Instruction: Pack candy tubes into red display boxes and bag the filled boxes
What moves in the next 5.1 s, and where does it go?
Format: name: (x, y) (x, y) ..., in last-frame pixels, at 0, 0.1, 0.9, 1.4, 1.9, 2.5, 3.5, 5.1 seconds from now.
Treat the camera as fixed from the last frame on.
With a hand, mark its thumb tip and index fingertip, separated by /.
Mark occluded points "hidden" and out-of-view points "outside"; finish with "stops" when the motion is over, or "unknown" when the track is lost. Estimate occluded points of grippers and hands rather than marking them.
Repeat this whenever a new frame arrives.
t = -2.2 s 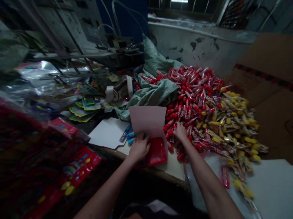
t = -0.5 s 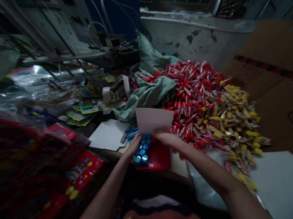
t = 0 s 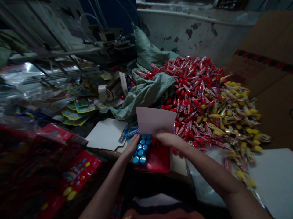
red display box with white lid: (154, 147) (154, 147) (150, 146) (147, 142) (151, 145) (149, 143) (148, 140) (149, 137)
red candy tubes: hidden hidden hidden (170, 132) (174, 132) (151, 141) (151, 140) hidden
left hand: (140, 134)/(143, 133) (140, 135)/(144, 134) (135, 135)/(138, 134) (132, 136)/(135, 135) (137, 139)/(131, 129) (139, 139)/(130, 129) (166, 140)/(170, 139) (178, 131)/(177, 127)
right hand: (159, 140)/(155, 142) (159, 141)/(155, 142) (156, 141)/(152, 141) (169, 133)/(171, 129) (178, 135)/(176, 129) (151, 144)/(151, 137) unknown

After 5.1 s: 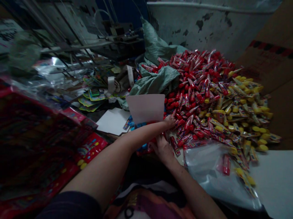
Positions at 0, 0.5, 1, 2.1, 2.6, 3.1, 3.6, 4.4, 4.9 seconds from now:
red display box with white lid: (148, 124) (148, 131) (150, 132) (149, 128) stops
red candy tubes: hidden (178, 117) (153, 117) (149, 144) stops
red candy tubes: (175, 145) (175, 145) (175, 145) (173, 144) (173, 142) (158, 128) (151, 127) hidden hidden
left hand: (178, 123)/(177, 119) (181, 121)/(180, 118) (155, 120)/(157, 110) (150, 137)/(150, 135) (149, 135)/(153, 129) (148, 138)/(150, 135) (148, 139)/(150, 136) (149, 138)/(152, 137) (154, 137)/(154, 134)
right hand: (152, 142)/(153, 134) (153, 143)/(154, 140) (150, 145)/(151, 141) (174, 148)/(175, 143) (175, 150)/(176, 145) (161, 130)/(156, 130) (153, 130)/(150, 128) (168, 142)/(162, 135) (174, 141)/(176, 134)

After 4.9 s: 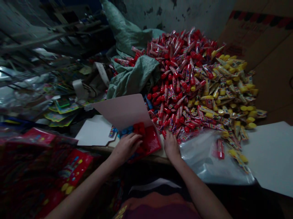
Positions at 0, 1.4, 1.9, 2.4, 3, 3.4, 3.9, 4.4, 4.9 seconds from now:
red candy tubes: hidden hidden hidden (164, 124) (147, 147) (146, 145) (143, 146) (144, 148) hidden
red candy tubes: hidden hidden hidden hidden hidden hidden hidden (166, 123) (144, 145)
right hand: (167, 139)/(167, 131) (139, 138)/(141, 135) (152, 129)/(151, 130) (162, 126)/(163, 122) (148, 149)/(146, 142) (147, 147)/(146, 141) (145, 149)/(143, 143) (167, 131)/(166, 129) (146, 144)/(143, 139)

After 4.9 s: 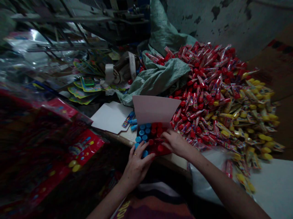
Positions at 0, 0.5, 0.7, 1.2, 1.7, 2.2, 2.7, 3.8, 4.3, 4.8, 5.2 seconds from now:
red display box with white lid: (155, 130) (153, 129) (154, 129) (154, 130) (152, 128) (154, 129) (153, 129) (150, 130) (154, 136) (158, 135) (166, 135)
red candy tubes: (161, 145) (152, 142) (151, 142) (152, 140) (154, 142) hidden hidden hidden hidden hidden hidden
red candy tubes: hidden hidden hidden hidden hidden (187, 128) (168, 140) (157, 156) stops
left hand: (148, 159)/(154, 155) (148, 158)/(154, 155) (149, 158)/(155, 154) (148, 158)/(155, 154) (149, 156)/(156, 148) (153, 154)/(158, 148) (153, 157)/(160, 151) (135, 129)/(141, 125) (141, 128)/(144, 129) (144, 130)/(145, 128) (172, 136)/(169, 129)
right hand: (163, 144)/(160, 138) (153, 146)/(155, 142) (154, 146)/(151, 142) (153, 146)/(152, 140) (157, 139)/(158, 135) (189, 125)/(187, 124) (169, 143)/(167, 138) (169, 136)/(167, 129) (190, 142)/(187, 133) (226, 131)/(223, 124) (224, 122)/(220, 121)

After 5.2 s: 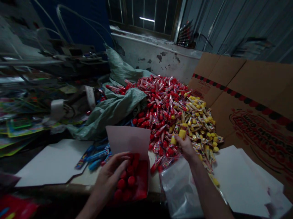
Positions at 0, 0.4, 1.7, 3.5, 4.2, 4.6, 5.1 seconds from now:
yellow candy tubes: (179, 136) (152, 156) (148, 158) (144, 158) stops
yellow candy tubes: hidden hidden hidden (207, 160) (198, 167) (162, 181) (165, 185)
left hand: (128, 162)/(129, 156) (147, 161)/(148, 153) (144, 159)/(144, 160) (140, 162)/(144, 156) (160, 160)/(164, 147) (150, 158)/(152, 152) (142, 167)/(145, 166)
right hand: (174, 134)/(175, 134) (148, 155)/(149, 151) (148, 162)/(147, 155) (206, 167)/(209, 161) (195, 160)/(187, 157) (156, 175)/(154, 165) (162, 172)/(160, 169)

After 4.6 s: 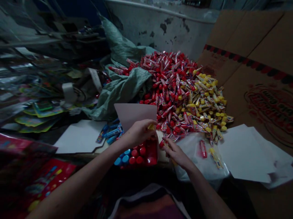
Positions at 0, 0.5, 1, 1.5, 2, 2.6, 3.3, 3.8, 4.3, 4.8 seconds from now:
yellow candy tubes: (168, 151) (171, 154) (168, 153) (164, 143) (152, 138) (151, 136) stops
yellow candy tubes: hidden hidden hidden hidden hidden hidden hidden (182, 108) (183, 112) (171, 120)
left hand: (157, 132)/(158, 127) (150, 141)/(153, 140) (149, 141)/(149, 143) (147, 142)/(151, 140) (148, 143)/(152, 140) (146, 142)/(150, 139) (144, 140)/(150, 136) (142, 140)/(147, 138) (147, 141)/(153, 137) (169, 129)/(172, 121)
right hand: (163, 146)/(161, 139) (168, 144)/(166, 142) (165, 151)/(165, 143) (163, 144)/(163, 141) (154, 145)/(152, 139) (151, 145)/(148, 142) (162, 125)/(160, 125) (179, 109)/(183, 107) (180, 110)/(181, 110) (167, 126)/(165, 125)

